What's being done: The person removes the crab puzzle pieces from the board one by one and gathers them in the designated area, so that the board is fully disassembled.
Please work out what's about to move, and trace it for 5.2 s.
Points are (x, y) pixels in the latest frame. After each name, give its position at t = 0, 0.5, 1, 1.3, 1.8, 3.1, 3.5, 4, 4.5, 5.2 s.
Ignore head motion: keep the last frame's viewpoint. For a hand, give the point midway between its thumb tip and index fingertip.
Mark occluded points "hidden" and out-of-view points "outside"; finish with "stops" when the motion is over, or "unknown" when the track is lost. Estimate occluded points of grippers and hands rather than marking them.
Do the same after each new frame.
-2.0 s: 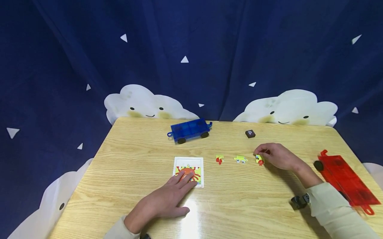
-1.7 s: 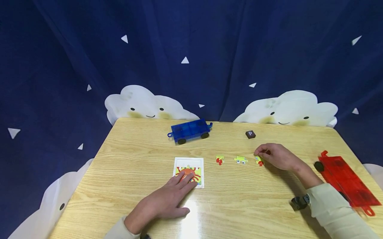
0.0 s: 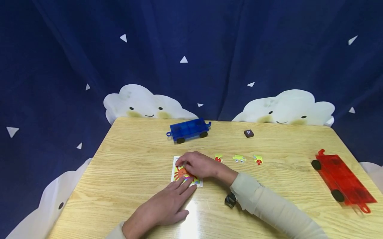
yellow edge puzzle piece with red crab arm: (178, 170) (179, 170) (178, 170) (179, 171) (178, 171) (219, 172) (219, 174) stops
right hand: (182, 165) (181, 166) (181, 166) (181, 167) (178, 165) (218, 167) (220, 168) (216, 165) (195, 163) (191, 167)

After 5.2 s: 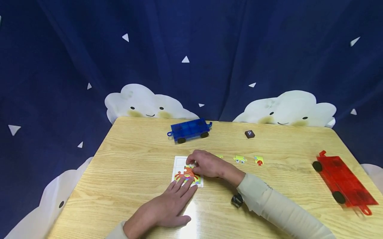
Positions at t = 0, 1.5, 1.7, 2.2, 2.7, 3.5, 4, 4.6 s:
orange crab body puzzle piece: (189, 169) (191, 166) (201, 165) (232, 167) (242, 173) stops
right hand: (191, 167) (193, 159) (203, 158) (234, 158) (244, 165) (242, 164) (218, 164) (198, 168)

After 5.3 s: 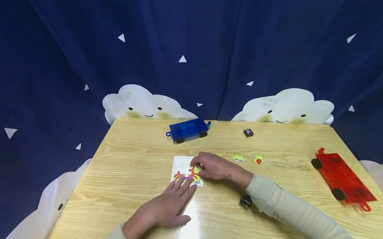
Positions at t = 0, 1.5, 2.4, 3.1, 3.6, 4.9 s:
yellow-green edge puzzle piece with orange tab: (196, 170) (195, 170) (219, 166) (259, 172) stops
right hand: (197, 170) (195, 166) (219, 161) (257, 166) (258, 169) (189, 175)

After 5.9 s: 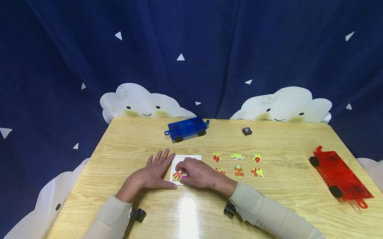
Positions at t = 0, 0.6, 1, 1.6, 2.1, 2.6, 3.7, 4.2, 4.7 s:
corner puzzle piece with red crab legs: (177, 176) (177, 175) (177, 176) (183, 178) (210, 180) (220, 188) stops
right hand: (180, 175) (181, 175) (179, 172) (186, 170) (212, 173) (221, 181) (203, 172) (187, 175) (186, 177)

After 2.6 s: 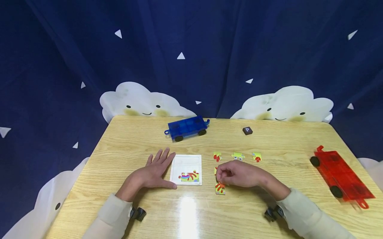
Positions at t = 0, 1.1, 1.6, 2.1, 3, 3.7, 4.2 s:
rainbow-striped puzzle piece: (185, 177) (185, 177) (185, 177) (185, 177) (185, 176) (192, 178) (218, 176)
right hand: (222, 180) (204, 172) (187, 175) (186, 176) (186, 177) (192, 170) (219, 171)

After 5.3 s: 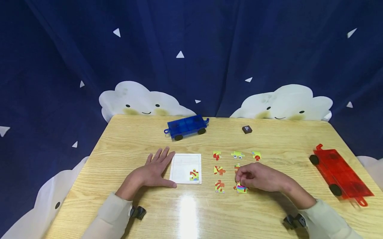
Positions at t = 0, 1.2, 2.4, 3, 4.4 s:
corner puzzle piece with crab legs and blue stripe: (194, 175) (194, 175) (194, 175) (193, 173) (239, 172)
right hand: (241, 183) (221, 174) (194, 176) (194, 172) (240, 164)

